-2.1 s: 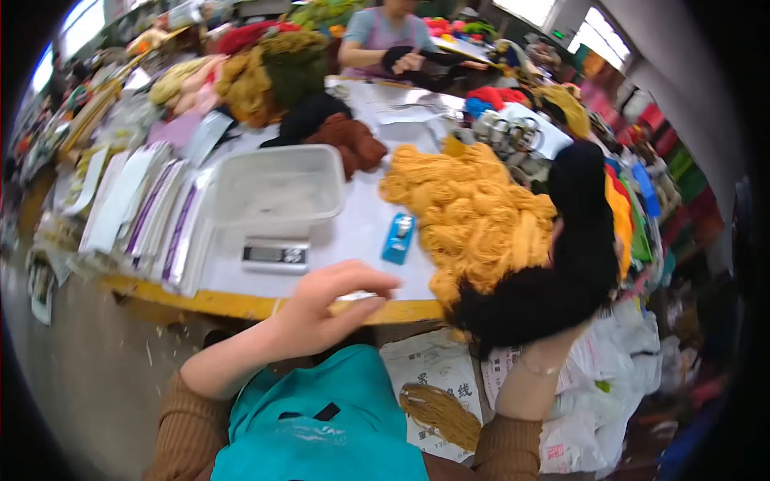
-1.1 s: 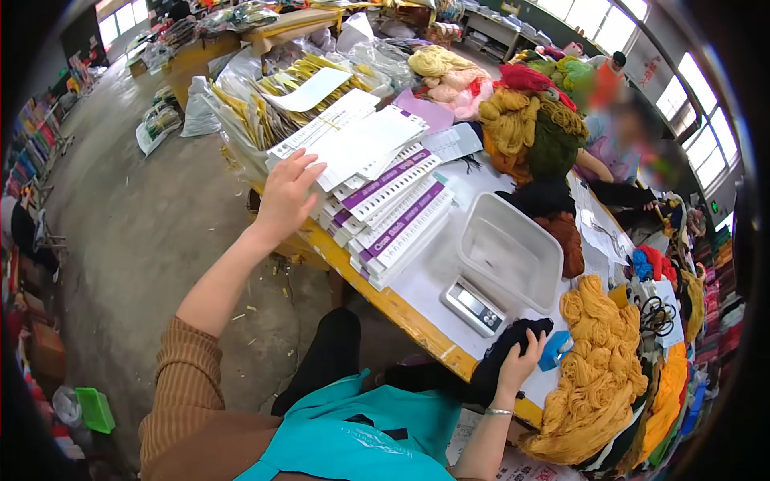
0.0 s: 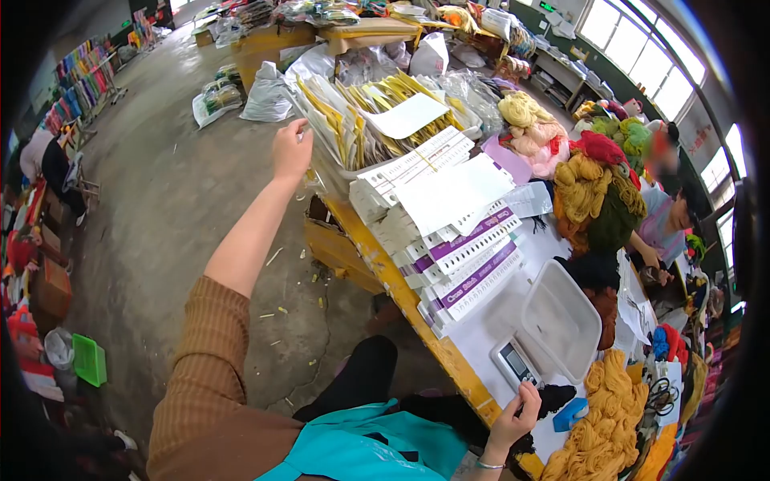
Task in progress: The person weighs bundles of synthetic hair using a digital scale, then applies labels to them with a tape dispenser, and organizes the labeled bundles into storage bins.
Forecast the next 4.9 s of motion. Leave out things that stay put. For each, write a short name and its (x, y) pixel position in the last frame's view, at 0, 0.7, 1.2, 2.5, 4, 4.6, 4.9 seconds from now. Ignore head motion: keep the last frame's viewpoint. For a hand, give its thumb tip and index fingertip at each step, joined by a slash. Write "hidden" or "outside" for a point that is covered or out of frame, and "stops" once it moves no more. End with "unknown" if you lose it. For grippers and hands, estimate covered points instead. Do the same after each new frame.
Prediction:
black yarn bundle: (535, 415) (535, 415) (535, 415) (620, 460) (604, 455) stops
large brown yarn bundle: (604, 313) (604, 313) (604, 313) (604, 313) (700, 396) (509, 422) (509, 421)
left hand: (311, 133)/(306, 126) (312, 138)/(304, 125) (313, 146)/(310, 132) (333, 272)/(334, 257) (299, 302)/(305, 292) (328, 275)/(336, 268) (316, 194)/(319, 181)
right hand: (523, 397)/(524, 391) (505, 393)/(507, 386) (512, 400)/(514, 393) (638, 450)/(651, 434) unknown

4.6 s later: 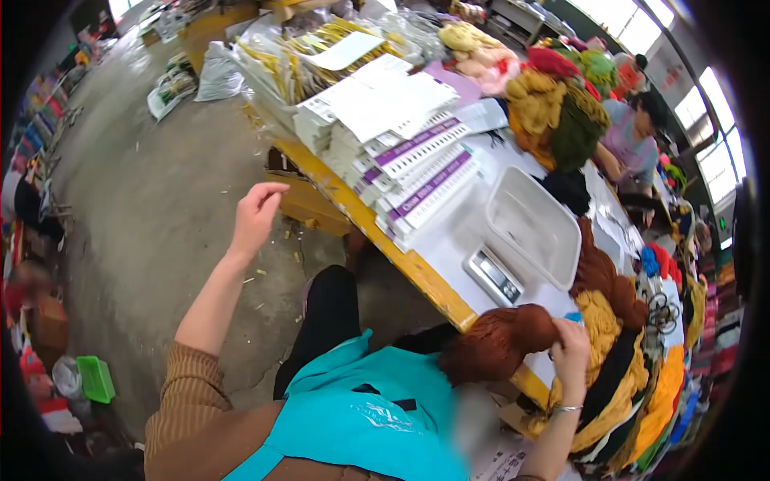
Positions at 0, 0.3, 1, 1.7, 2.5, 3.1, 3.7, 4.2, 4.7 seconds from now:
left hand: (276, 195)/(283, 188) (257, 123)/(258, 112) (247, 62)/(248, 61) (233, 75)/(224, 59) (237, 66)/(231, 61) (242, 73)/(234, 71) (246, 60)/(246, 63) (244, 74)/(242, 78) (246, 74)/(244, 73)
right hand: (565, 345)/(562, 325) (565, 324)/(565, 309) (353, 60)/(336, 52) (250, 65)/(249, 62) (266, 63)/(260, 53) (269, 63)/(259, 53) (261, 62)/(260, 56) (257, 68)/(254, 61) (250, 63)/(251, 60)

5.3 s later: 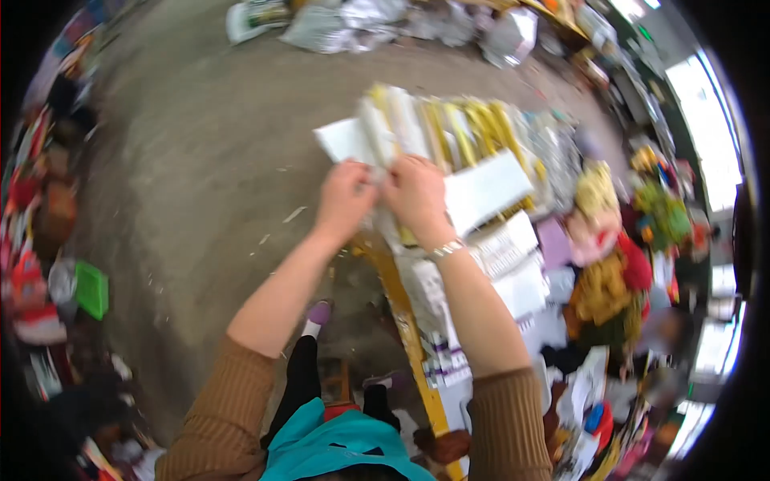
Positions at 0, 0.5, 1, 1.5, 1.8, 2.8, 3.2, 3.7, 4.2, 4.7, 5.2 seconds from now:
small white number label: hidden hidden hidden (302, 259) (304, 256) (308, 232) (311, 235) (317, 240) (307, 241) (311, 245) (315, 238)
left hand: (370, 187)/(367, 182) (367, 183)/(367, 184) (377, 184)/(375, 184) (371, 192)/(370, 185) (370, 182)/(371, 181) (380, 171)/(383, 184) (381, 174)/(378, 188) (369, 176)/(362, 188) (369, 176)/(366, 177) (366, 176)/(367, 171) (369, 174)/(370, 166)
right hand: (391, 178)/(394, 180) (386, 204)/(396, 200) (323, 269)/(333, 264) (390, 190)/(388, 182) (384, 186)/(384, 182) (385, 182)/(394, 187) (396, 180)/(401, 184) (356, 217)/(365, 223) (379, 170)/(380, 169) (383, 166)/(387, 170) (342, 170)/(339, 162)

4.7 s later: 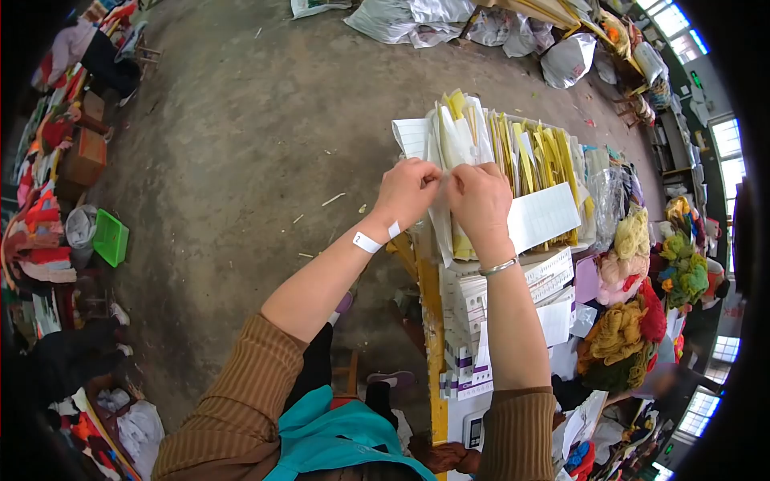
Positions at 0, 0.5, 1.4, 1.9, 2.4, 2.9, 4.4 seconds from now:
large brown yarn bundle: (443, 457) (443, 457) (443, 457) (443, 457) (443, 457) (443, 457) outside
small white number label: (366, 243) (370, 237) (363, 237) (358, 233) (308, 319) (380, 429) (362, 480)
small white number label: (393, 230) (396, 223) (391, 223) (385, 218) (332, 292) (387, 423) (376, 480)
small white number label: hidden hidden (396, 204) (387, 199) (352, 270) (391, 419) (390, 480)
small white number label: hidden hidden hidden (449, 157) (403, 342) (369, 438) outside
left hand: (435, 183)/(436, 179) (438, 181)/(439, 174) (432, 179)/(435, 166) (430, 179)/(431, 168) (420, 216)/(417, 193) (436, 393)/(446, 388) outside
right hand: (456, 178)/(459, 183) (425, 179)/(425, 169) (448, 166)/(451, 171) (459, 177)/(459, 168) (380, 397)/(388, 387) (482, 475)/(491, 475) outside

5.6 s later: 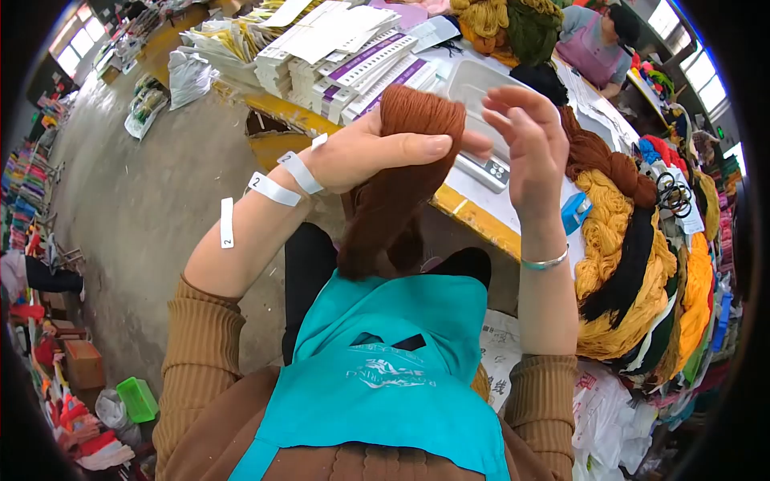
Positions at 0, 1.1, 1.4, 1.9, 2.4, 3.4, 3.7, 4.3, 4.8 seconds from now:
large brown yarn bundle: (403, 156) (390, 185) (386, 184) (400, 192) (409, 222) (440, 261) (426, 287) (434, 307) (428, 310)
small white number label: (273, 189) (290, 238) (290, 242) (297, 229) (239, 205) (263, 202) (319, 262) (376, 305) (374, 314)
small white number label: (301, 172) (311, 228) (315, 233) (318, 215) (246, 184) (274, 180) (332, 248) (396, 308) (391, 319)
small white number label: (319, 141) (322, 207) (320, 213) (332, 195) (246, 169) (278, 160) (339, 230) (407, 299) (405, 313)
small white number label: (226, 222) (250, 260) (252, 261) (260, 250) (221, 242) (239, 236) (291, 284) (338, 304) (338, 309)
left hand: (451, 147)/(479, 148) (411, 191)/(431, 163) (410, 201)/(420, 180) (416, 198)/(422, 198) (281, 129)/(282, 138) (327, 114)/(328, 128) (393, 214)/(407, 219) (444, 319)/(441, 312) (429, 333)/(437, 329)
right hand: (508, 115)/(493, 90) (410, 208)/(408, 183) (417, 202)/(415, 189) (442, 201)/(433, 204) (603, 324)/(597, 331) (622, 388)/(618, 395) (562, 354)/(557, 343) (454, 333)/(457, 328) (448, 345)/(452, 340)

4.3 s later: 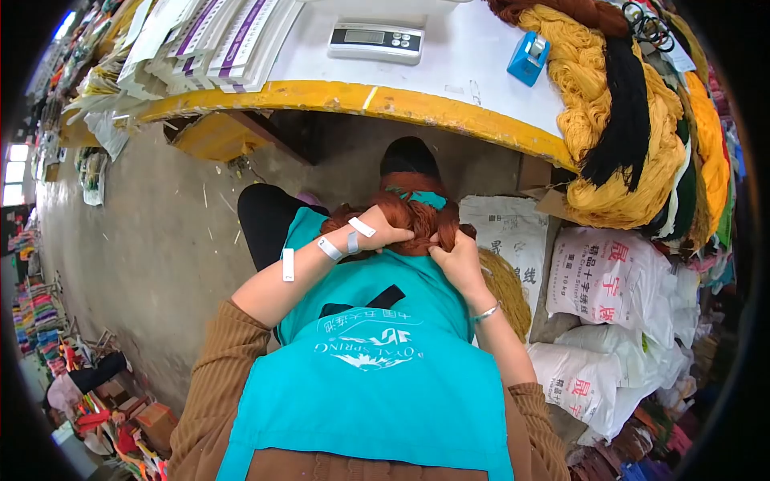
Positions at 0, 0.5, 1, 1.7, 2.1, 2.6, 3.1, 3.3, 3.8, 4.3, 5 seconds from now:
large brown yarn bundle: (407, 221) (400, 226) (406, 239) (356, 202) (301, 169) (254, 184) (185, 179) (195, 168) (216, 154) (231, 158) (257, 164)
small brown yarn bundle: hidden hidden hidden (504, 239) (510, 246) (554, 239) (645, 287) (698, 282) outside outside outside
small white number label: (328, 248) (332, 257) (318, 249) (235, 226) (164, 205) (111, 205) (100, 206) (110, 201) (153, 207) (171, 213) (203, 223)
small white number label: (353, 242) (354, 255) (338, 245) (249, 213) (164, 184) (108, 185) (97, 186) (106, 181) (154, 184) (175, 190) (214, 201)
small white number label: (361, 226) (367, 242) (352, 232) (257, 195) (159, 171) (120, 173) (92, 176) (101, 171) (149, 166) (173, 171) (215, 180)
small white number label: (288, 265) (291, 268) (280, 263) (207, 257) (159, 246) (112, 246) (103, 246) (112, 243) (146, 248) (159, 250) (181, 255)
left hand: (412, 235)/(409, 226) (402, 255)/(411, 248) (412, 265)/(411, 261) (328, 200)/(346, 174) (174, 120)/(181, 127) (110, 135)/(116, 139) (100, 133)/(105, 137) (110, 126)/(115, 129) (169, 107)/(172, 119) unknown
right hand: (432, 246)/(435, 238) (430, 262)/(434, 254) (446, 256)/(450, 256) (512, 260)/(505, 265) (575, 244)/(568, 254) (641, 251)/(638, 238) (676, 285)/(671, 279) unknown

